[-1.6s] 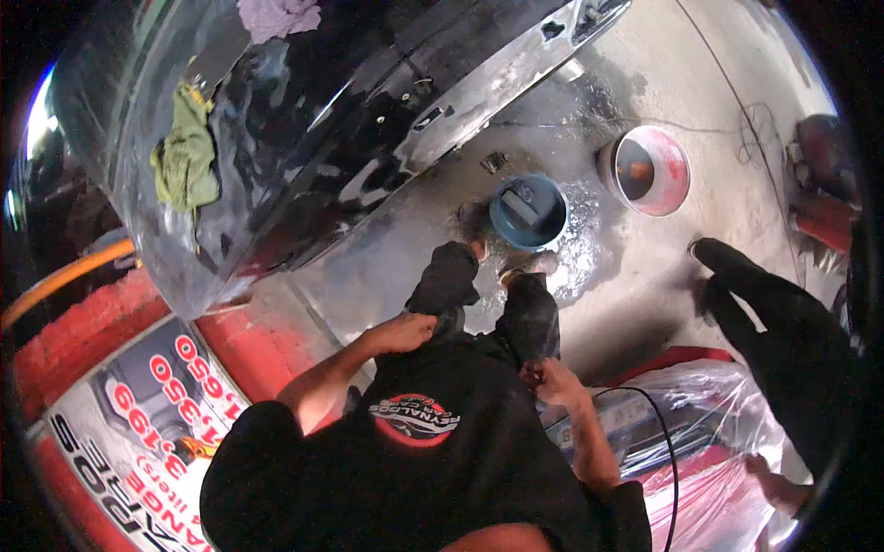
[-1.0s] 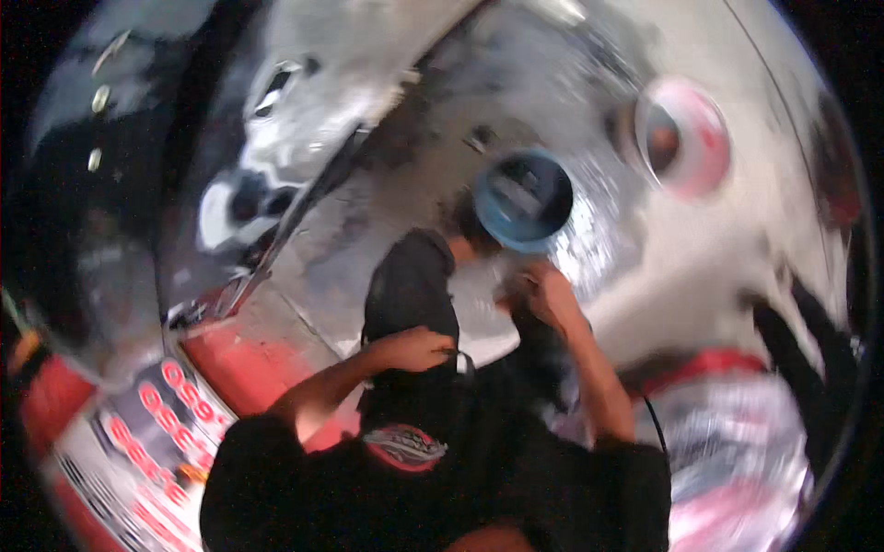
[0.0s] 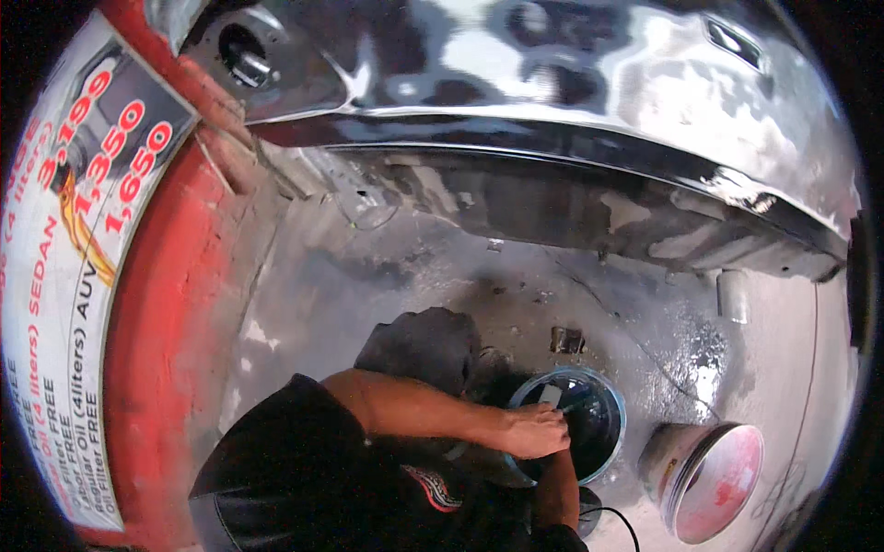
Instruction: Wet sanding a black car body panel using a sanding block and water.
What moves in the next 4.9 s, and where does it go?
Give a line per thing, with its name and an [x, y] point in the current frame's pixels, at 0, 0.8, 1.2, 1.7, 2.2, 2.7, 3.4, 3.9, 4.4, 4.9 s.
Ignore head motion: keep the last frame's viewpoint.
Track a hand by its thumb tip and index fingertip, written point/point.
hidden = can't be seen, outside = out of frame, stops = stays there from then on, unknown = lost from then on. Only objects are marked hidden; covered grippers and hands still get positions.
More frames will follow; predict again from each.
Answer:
metal scraper with yellow-green grip: hidden hidden [573, 412] [572, 429] [591, 422] [602, 435] [661, 359] [668, 209] [673, 199] [673, 200]
grey rectangular sanding block: [548, 400] [539, 404] [553, 413] [550, 419] stops
left hand: [538, 448]/[561, 438] [542, 449]/[556, 438] [569, 395]/[584, 377] [572, 419]/[591, 394] [587, 399]/[588, 398] [644, 316]/[681, 261] [664, 414]/[682, 324] [647, 197]/[662, 173] [649, 189]/[663, 172] [652, 183]/[666, 168]
right hand: [549, 413]/[553, 407] [548, 395]/[549, 386] [582, 419]/[581, 416] [586, 429]/[591, 421] [593, 436]/[611, 411] [601, 430]/[606, 421] [647, 367]/[701, 338] [628, 235]/[678, 186] [644, 217]/[688, 176] [632, 217]/[677, 178]

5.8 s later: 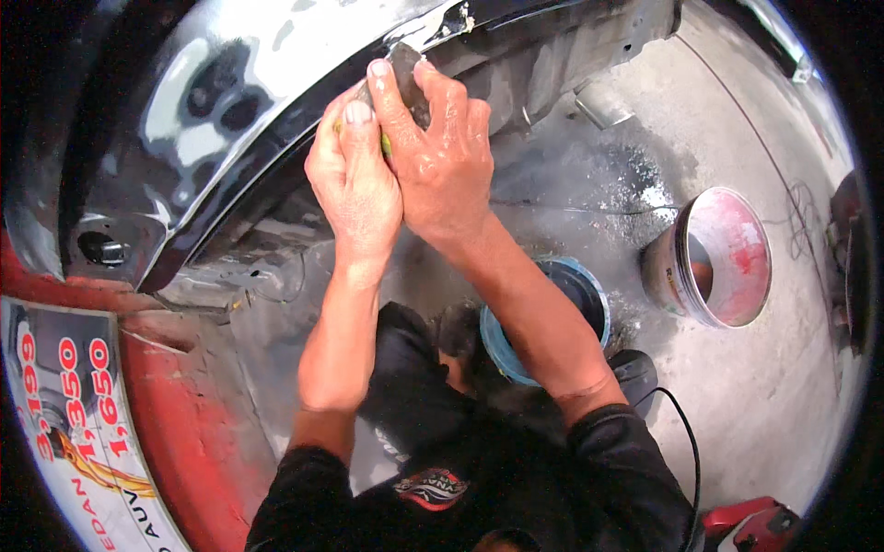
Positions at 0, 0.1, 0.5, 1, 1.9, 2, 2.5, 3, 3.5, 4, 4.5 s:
metal scraper with yellow-green grip: [394, 94] [405, 60] [410, 72] [427, 60] [404, 77] [429, 46] [418, 60] [397, 83] [396, 84] [388, 96] [398, 88]
left hand: [354, 89]/[378, 69] [367, 63]/[385, 49] [375, 72]/[389, 55] [390, 63]/[406, 47] [369, 78]/[391, 61] [396, 46]/[417, 34] [382, 58]/[400, 41] [358, 87]/[381, 66] [356, 94]/[378, 71] [357, 96]/[376, 74] [367, 82]/[387, 63]
right hand: [379, 123]/[374, 72] [388, 92]/[387, 37] [391, 103]/[392, 51] [405, 94]/[407, 41] [388, 111]/[387, 56] [411, 75]/[415, 18] [396, 97]/[393, 44] [380, 117]/[375, 68] [385, 108]/[378, 58] [386, 104]/[378, 54] [386, 107]/[385, 57]

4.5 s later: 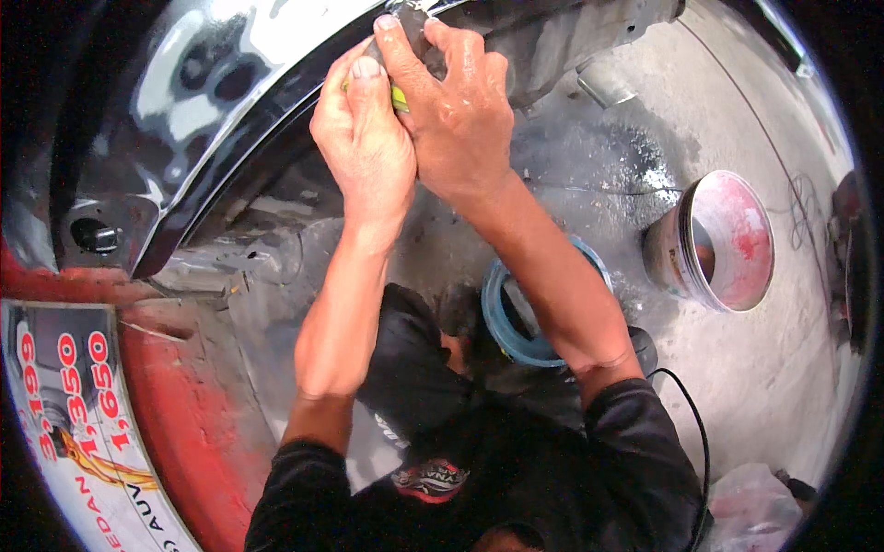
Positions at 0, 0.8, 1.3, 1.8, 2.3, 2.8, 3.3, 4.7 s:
metal scraper with yellow-green grip: [399, 55] [392, 52] [383, 55] [386, 58] [404, 56] [440, 31] [490, 25] [436, 116]
left hand: [367, 49]/[388, 32] [356, 57]/[379, 34] [344, 63]/[365, 36] [347, 62]/[372, 37] [375, 53]/[392, 35] [402, 22]/[422, 14] [464, 42]/[458, 13] [461, 144]/[431, 115]
right hand: [387, 75]/[386, 24] [381, 76]/[374, 24] [371, 83]/[365, 31] [374, 90]/[363, 41] [393, 85]/[383, 32] [417, 52]/outside [513, 59]/[525, 2] [401, 187]/[465, 74]

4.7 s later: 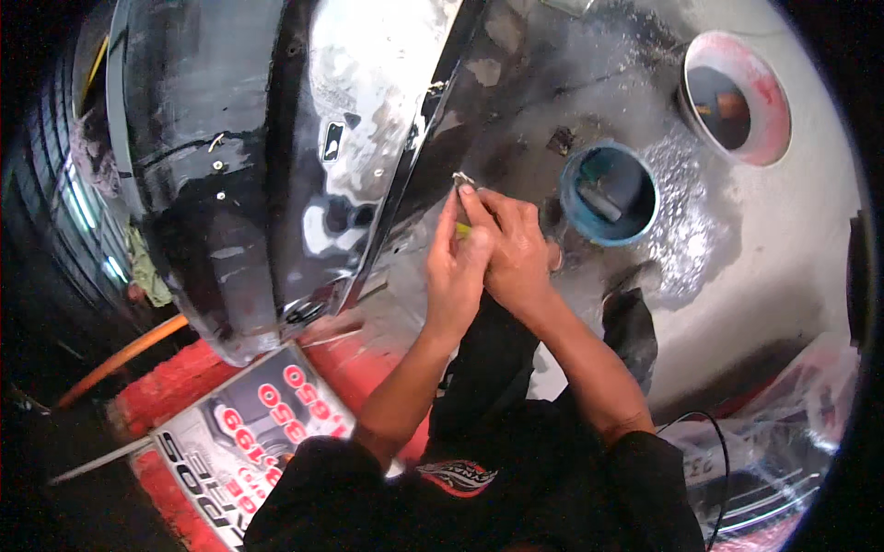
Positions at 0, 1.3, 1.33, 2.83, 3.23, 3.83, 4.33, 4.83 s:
metal scraper with yellow-green grip: [466, 207] [397, 185] [395, 183] [407, 161] [408, 169] [406, 166] [413, 155] [405, 170]
left hand: [480, 231]/[463, 194] [391, 195]/[403, 190] [390, 190]/[402, 182] [402, 170]/[414, 163] [402, 171]/[412, 153] [397, 180]/[403, 157] [401, 172]/[410, 155] [404, 163]/[413, 146]
right hand: [469, 237]/[465, 190] [391, 199]/[403, 164] [391, 195]/[404, 159] [399, 182]/[416, 144] [403, 180]/[417, 143] [398, 187]/[412, 147] [404, 174]/[422, 135] [399, 172]/[416, 134]

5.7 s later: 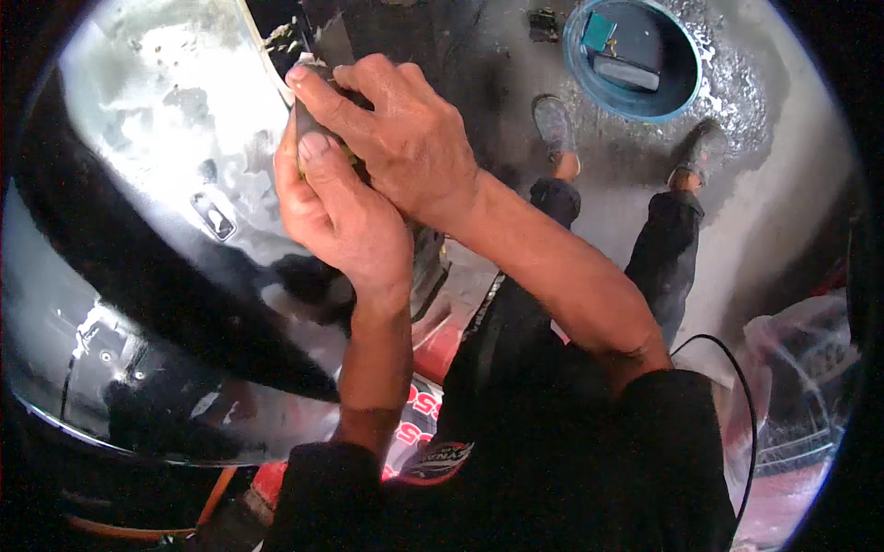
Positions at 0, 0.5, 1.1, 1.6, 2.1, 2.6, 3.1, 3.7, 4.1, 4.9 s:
metal scraper with yellow-green grip: [316, 116] [328, 162] [302, 102] [326, 162] [331, 160] [317, 127] [313, 148] [321, 173] [314, 160] [304, 143]
left hand: [310, 151]/[318, 114] [325, 187]/[328, 140] [301, 155]/[310, 120] [323, 191]/[318, 148] [311, 177]/[310, 135] [301, 160]/[299, 121] [307, 162]/[310, 119] [315, 207]/[305, 158] [306, 199]/[299, 151] [294, 183]/[294, 135]
right hand: [323, 165]/[301, 108] [337, 175]/[310, 115] [323, 138]/[292, 77] [339, 174]/[313, 112] [331, 178]/[306, 118] [317, 156]/[294, 95] [320, 166]/[295, 107] [328, 203]/[308, 136] [317, 194]/[298, 128] [305, 183]/[292, 121]

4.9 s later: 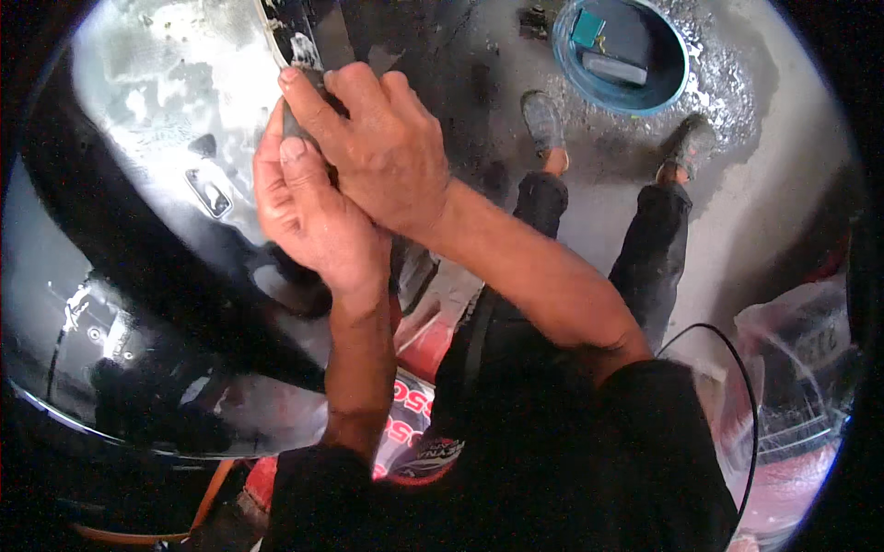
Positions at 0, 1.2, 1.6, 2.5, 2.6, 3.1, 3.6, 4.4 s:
metal scraper with yellow-green grip: [304, 119] [311, 132] [303, 88] [295, 112] [298, 138] [311, 104] [331, 141] [325, 146]
left hand: [292, 156]/[293, 112] [302, 142]/[328, 133] [292, 122]/[307, 80] [285, 134]/[292, 92] [278, 137]/[285, 93] [293, 124]/[296, 85] [324, 154]/[322, 115] [312, 169]/[319, 127]
right hand: [302, 159]/[293, 97] [309, 154]/[295, 89] [308, 119]/[293, 58] [309, 144]/[283, 88] [308, 140]/[279, 84] [307, 130]/[294, 69] [327, 163]/[321, 104] [325, 166]/[312, 107]

